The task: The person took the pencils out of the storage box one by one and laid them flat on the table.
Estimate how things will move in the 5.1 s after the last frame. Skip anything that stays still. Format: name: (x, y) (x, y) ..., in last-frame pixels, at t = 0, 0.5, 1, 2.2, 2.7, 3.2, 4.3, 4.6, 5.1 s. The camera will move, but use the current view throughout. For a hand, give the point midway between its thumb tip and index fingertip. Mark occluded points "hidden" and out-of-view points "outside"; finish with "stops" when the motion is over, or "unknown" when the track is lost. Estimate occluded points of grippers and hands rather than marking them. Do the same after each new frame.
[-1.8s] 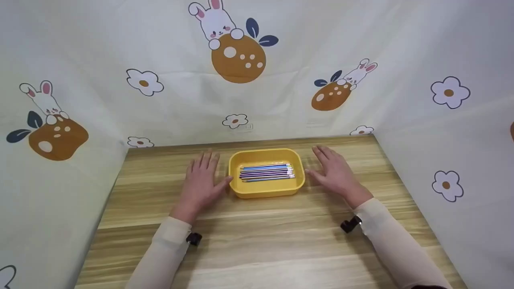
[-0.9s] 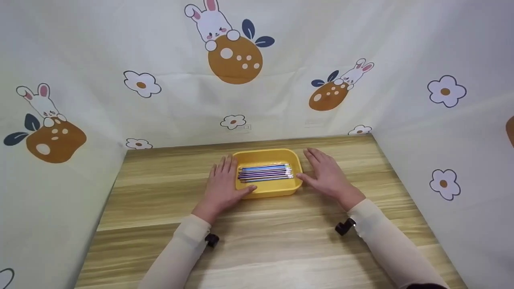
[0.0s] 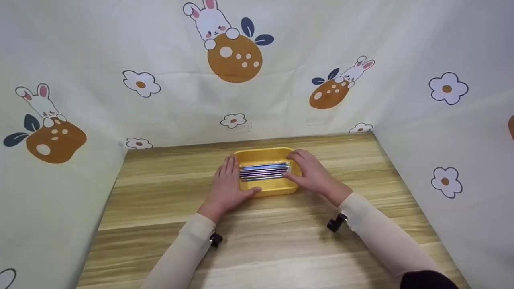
light blue striped pencil: (267, 178) (267, 178) (267, 178) (270, 175) (286, 161) (309, 153) (327, 153) (327, 157) (326, 157)
right hand: (281, 169) (267, 180) (264, 181) (265, 179) (282, 164) (304, 156) (323, 156) (321, 159) (319, 160)

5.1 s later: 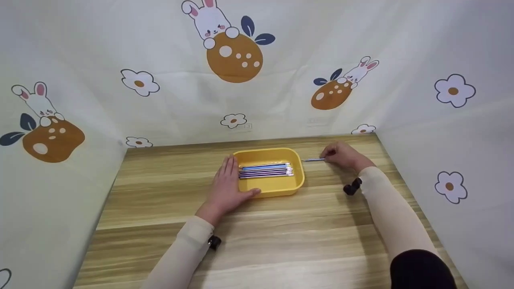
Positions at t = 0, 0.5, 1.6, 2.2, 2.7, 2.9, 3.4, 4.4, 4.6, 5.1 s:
right hand: (320, 161) (320, 161) (275, 161) (260, 175) (257, 180) (257, 181) (259, 182) (260, 184) (260, 183) (262, 179)

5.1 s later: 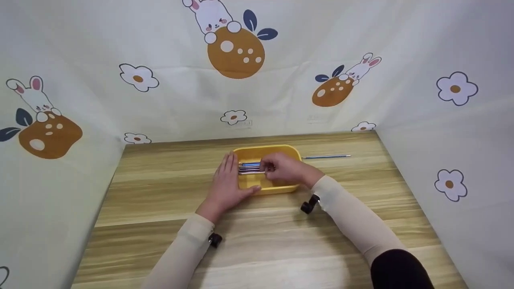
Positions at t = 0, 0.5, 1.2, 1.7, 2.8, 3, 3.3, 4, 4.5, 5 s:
yellow striped pencil: (266, 172) (275, 169) (298, 163) (315, 159) (329, 157) (329, 158) (328, 160) stops
right hand: (262, 176) (272, 172) (294, 166) (310, 163) (324, 160) (324, 161) (324, 162) stops

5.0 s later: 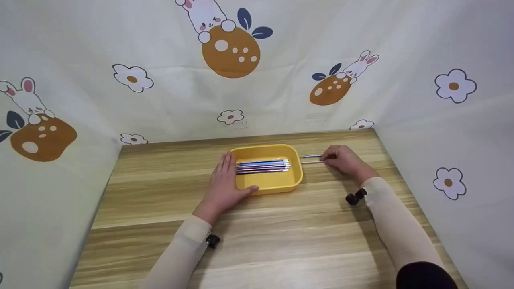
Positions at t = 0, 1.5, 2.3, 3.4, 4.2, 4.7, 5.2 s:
right hand: (320, 163) (279, 156) (257, 172) (255, 177) stops

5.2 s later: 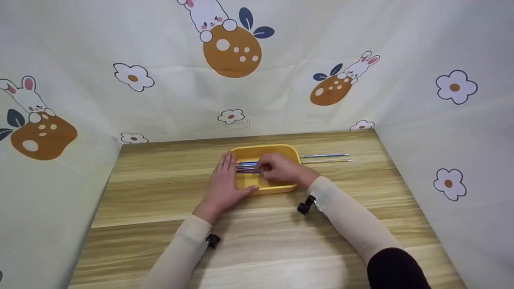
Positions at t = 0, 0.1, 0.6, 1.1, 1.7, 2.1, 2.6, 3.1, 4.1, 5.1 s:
dark blue striped pencil: (263, 171) (263, 171) (268, 169) (280, 167) (299, 164) (312, 164) (325, 164) (331, 162) stops
right hand: (257, 176) (258, 176) (265, 173) (276, 171) (296, 168) (308, 167) (321, 166) (328, 164) (329, 166) (325, 167)

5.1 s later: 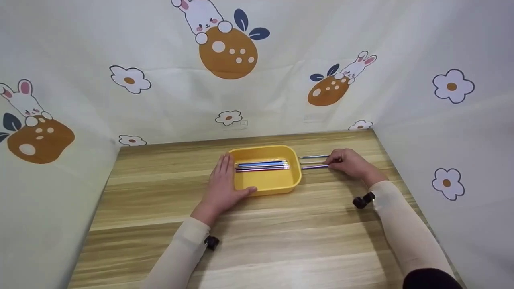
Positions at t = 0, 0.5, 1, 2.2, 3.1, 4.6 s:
right hand: (323, 168) (323, 168) (323, 169) (292, 158) (259, 172) (258, 175)

